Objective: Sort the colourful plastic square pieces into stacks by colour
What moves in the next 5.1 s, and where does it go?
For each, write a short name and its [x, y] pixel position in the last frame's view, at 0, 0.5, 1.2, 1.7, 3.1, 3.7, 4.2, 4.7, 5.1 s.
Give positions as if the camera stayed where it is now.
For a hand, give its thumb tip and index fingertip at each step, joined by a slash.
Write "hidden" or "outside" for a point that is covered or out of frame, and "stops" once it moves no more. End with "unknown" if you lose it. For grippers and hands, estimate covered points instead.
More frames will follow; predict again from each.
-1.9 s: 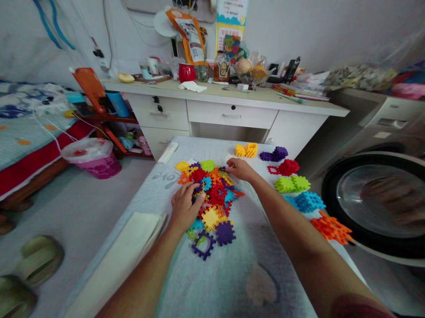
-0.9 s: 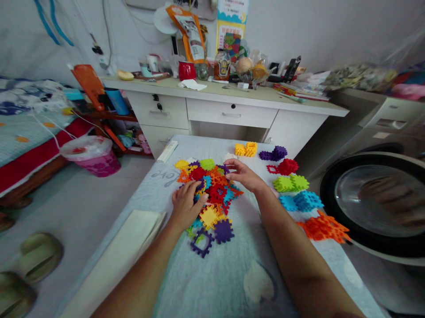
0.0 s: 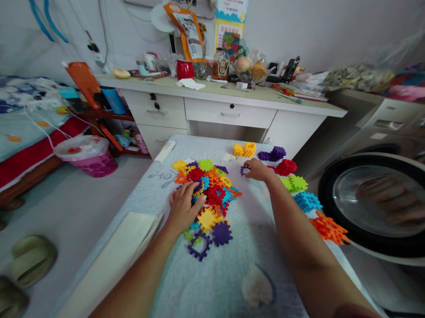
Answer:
yellow plastic square piece: hidden hidden hidden hidden hidden [247, 196] [246, 195] [247, 184] [240, 152]
yellow plastic square piece: [179, 165] [179, 165] [179, 165] [179, 165] [179, 165] [179, 165] [181, 164] [189, 174] [189, 175]
pile of mixed colourful plastic pieces: [209, 199] [209, 199] [209, 199] [206, 196] [213, 193] [215, 193] stops
left hand: [202, 196]/[199, 185] [201, 196]/[199, 185] [201, 195]/[199, 185] [199, 193]/[197, 186] [194, 191]/[191, 183] [187, 177]/[182, 171] [193, 169]/[189, 165] [195, 179]/[193, 174] [192, 181]/[188, 175]
right hand: [246, 175]/[244, 167] [264, 157]/[263, 149] [248, 160]/[246, 153] [207, 254]/[204, 200] [237, 199]/[231, 190] [252, 193]/[248, 183] [246, 203]/[243, 188] [244, 191]/[243, 177] [240, 158]/[238, 148]

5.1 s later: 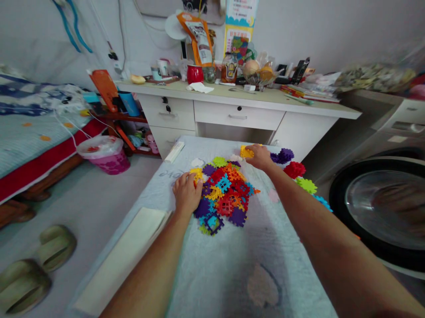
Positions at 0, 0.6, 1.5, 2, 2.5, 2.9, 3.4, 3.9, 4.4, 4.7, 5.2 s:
lime green plastic square piece: hidden hidden hidden [230, 168] [231, 174] [267, 167] [307, 181] hidden hidden hidden hidden
right hand: [247, 159]/[245, 149] [245, 150]/[243, 145] [221, 162]/[218, 157] [235, 170]/[232, 162] [235, 180]/[227, 170] [267, 175]/[261, 163] [310, 186]/[299, 176] [286, 177]/[279, 168] [228, 165]/[226, 161] [223, 165]/[216, 157] [220, 165]/[218, 155]

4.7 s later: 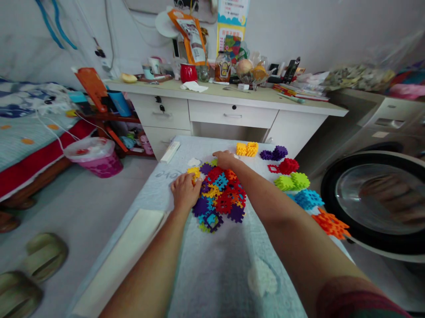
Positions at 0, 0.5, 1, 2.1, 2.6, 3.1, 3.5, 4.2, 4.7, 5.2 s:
lime green plastic square piece: [214, 163] [216, 158] [280, 167] hidden hidden hidden hidden hidden hidden hidden
yellow plastic square piece: hidden hidden hidden hidden [247, 172] [248, 168] [246, 171] [243, 145] [240, 146] hidden
right hand: [219, 164]/[212, 156] [217, 164]/[215, 154] [281, 174]/[273, 162] [242, 175]/[240, 169] [247, 172]/[244, 173] [252, 167]/[250, 168] [250, 177]/[241, 167] [243, 150]/[243, 143] [244, 148]/[242, 144] [234, 171]/[234, 165]

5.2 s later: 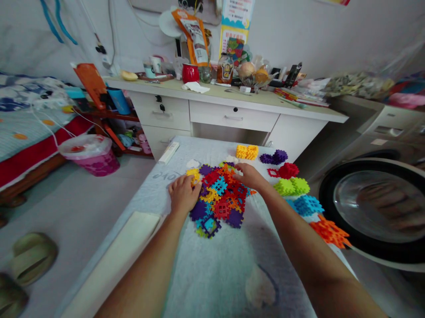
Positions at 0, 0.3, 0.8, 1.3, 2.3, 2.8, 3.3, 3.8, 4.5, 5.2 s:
orange plastic piece: [252, 192] [251, 190] [249, 187] [259, 214] [308, 236] [312, 239] hidden hidden hidden hidden
orange plastic piece: hidden hidden hidden hidden hidden hidden hidden [245, 188] [269, 192] [313, 244]
right hand: [234, 174]/[233, 168] [233, 181]/[233, 176] [248, 187]/[245, 185] [267, 215]/[263, 215] [307, 246]/[304, 240] [317, 250]/[311, 247] [285, 238]/[281, 235] [242, 189]/[247, 187] [272, 199]/[271, 197] [307, 246]/[309, 243]

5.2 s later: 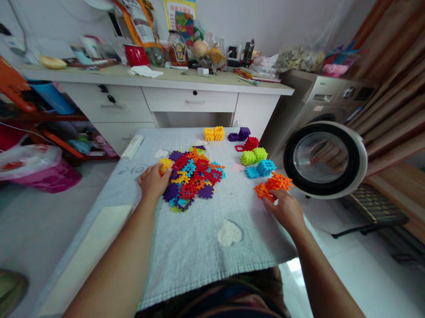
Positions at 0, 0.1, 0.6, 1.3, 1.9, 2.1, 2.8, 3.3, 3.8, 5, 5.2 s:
red plastic window piece: hidden hidden hidden hidden [219, 180] [220, 183] [219, 181] [223, 167] [238, 139] hidden hidden
right hand: [265, 197]/[267, 195] [266, 196]/[268, 194] [270, 194]/[271, 194] [229, 180]/[225, 177] [223, 173]/[219, 169] [223, 174]/[219, 172] [216, 189]/[213, 174] [219, 174]/[217, 163] [234, 146]/[236, 139] [223, 160]/[221, 156] [217, 170]/[219, 167]

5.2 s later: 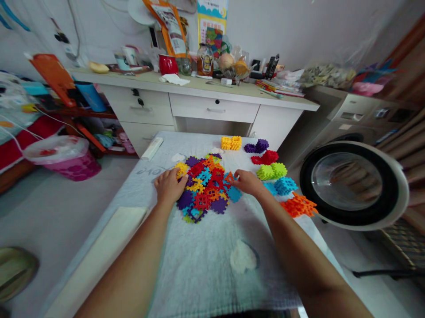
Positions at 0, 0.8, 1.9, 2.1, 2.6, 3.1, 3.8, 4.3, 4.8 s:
orange plastic piece: [230, 178] [234, 184] [295, 211] [293, 213] [291, 214] hidden hidden hidden hidden
light blue plastic square piece: [234, 193] [234, 193] [234, 193] [234, 193] [234, 193] [234, 193] [244, 192] [243, 192] [262, 185]
right hand: [233, 182]/[234, 178] [241, 187]/[241, 186] [290, 217]/[290, 219] [290, 218]/[289, 219] [289, 217]/[285, 218] [259, 205]/[256, 201] [248, 192]/[245, 185] [248, 200]/[240, 184] [268, 190]/[258, 182]

